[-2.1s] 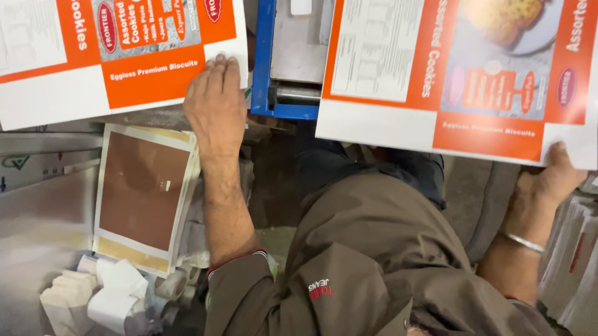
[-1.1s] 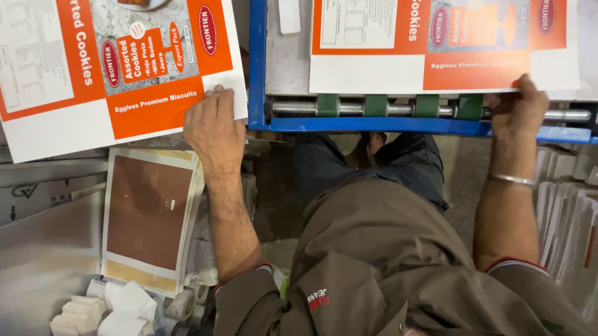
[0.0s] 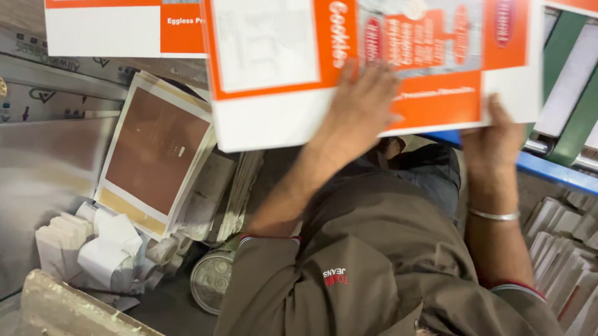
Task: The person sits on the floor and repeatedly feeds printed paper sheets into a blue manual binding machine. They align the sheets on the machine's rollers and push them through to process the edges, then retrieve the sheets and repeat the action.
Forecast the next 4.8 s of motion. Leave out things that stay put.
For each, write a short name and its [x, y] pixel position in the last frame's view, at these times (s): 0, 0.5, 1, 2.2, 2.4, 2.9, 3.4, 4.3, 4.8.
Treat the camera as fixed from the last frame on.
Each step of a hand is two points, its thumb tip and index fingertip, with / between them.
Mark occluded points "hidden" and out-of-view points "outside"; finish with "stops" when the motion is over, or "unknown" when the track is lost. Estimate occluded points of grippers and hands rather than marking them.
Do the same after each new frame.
orange and white printed cookie box sheet: [369, 56] [507, 71] [520, 86] outside outside hidden hidden hidden hidden
orange and white printed cookie box sheet: [126, 24] [126, 24] [126, 24] [229, 9] [311, 43] [449, 68] [503, 88] [509, 63] [523, 40]
left hand: [397, 117]/[394, 76] [313, 50]/[300, 34] [316, 66]/[303, 51] [315, 74]/[320, 44] [411, 128]/[419, 94] [331, 90]/[319, 51] [290, 63]/[293, 44] [289, 67]/[290, 47] [309, 75]/[317, 43]
right hand: [495, 96]/[502, 70] outside [572, 185]/outside [493, 124]/[479, 109] [441, 124]/[430, 101] [565, 127]/[583, 109] [569, 181]/[589, 169] [561, 126]/[549, 122] [492, 122]/[477, 107]

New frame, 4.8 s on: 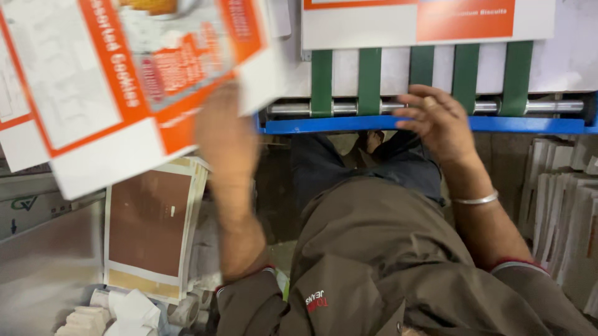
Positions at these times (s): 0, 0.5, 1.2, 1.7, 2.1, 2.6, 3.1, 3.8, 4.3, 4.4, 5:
orange and white printed cookie box sheet: [136, 75] [305, 82] [440, 63] [442, 55] [434, 40] [423, 24] [423, 24] hidden hidden hidden hidden
orange and white printed cookie box sheet: [15, 112] [15, 112] [15, 112] [15, 112] [113, 46] [130, 73] [278, 90] [437, 58] [436, 53] [436, 48] [384, 27]
orange and white printed cookie box sheet: hidden hidden hidden hidden hidden [69, 76] [69, 76] [69, 76] [69, 76] [69, 76] [62, 106]
left hand: [242, 115]/[237, 86] [315, 129]/[301, 96] [217, 104]/[213, 89] [221, 114]/[219, 98] [226, 117]/[220, 97] [242, 111]/[236, 84] [318, 132]/[303, 102] [220, 107]/[218, 88] [222, 104]/[213, 86] [222, 105]/[214, 88] [201, 108]/[187, 83]
right hand: [428, 101]/[413, 91] [451, 88]/[450, 64] [535, 134]/[553, 116] [536, 109]/[542, 95] [497, 89]/[488, 86] [418, 112]/[405, 101] [442, 92]/[443, 67] [535, 131]/[550, 112] [529, 121]/[548, 103] [533, 107]/[549, 89] [455, 92]/[442, 87]

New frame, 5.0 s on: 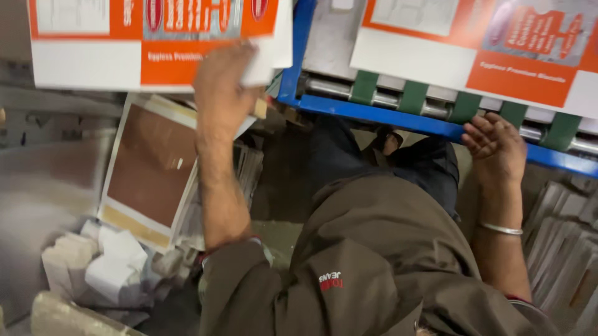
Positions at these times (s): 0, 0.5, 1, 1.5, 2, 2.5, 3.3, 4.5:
orange and white printed cookie box sheet: [154, 35] [283, 67] [453, 56] [486, 87] [494, 80] [487, 49] [548, 8] hidden
orange and white printed cookie box sheet: hidden [154, 14] [154, 14] [154, 14] [154, 14] [164, 5] [318, 58] [489, 79]
left hand: [253, 75]/[248, 46] [400, 128]/[401, 90] [284, 70]/[266, 38] [265, 71]/[266, 49] [260, 74]/[262, 52] [264, 86]/[261, 54] [382, 124]/[379, 87] [263, 59]/[255, 30]
right hand: [504, 122]/[491, 114] [419, 107]/[410, 84] [574, 115]/[584, 93] [571, 181]/[596, 164] [581, 164]/outside [532, 124]/[518, 119] [460, 95]/[462, 68] [569, 181]/[597, 162]

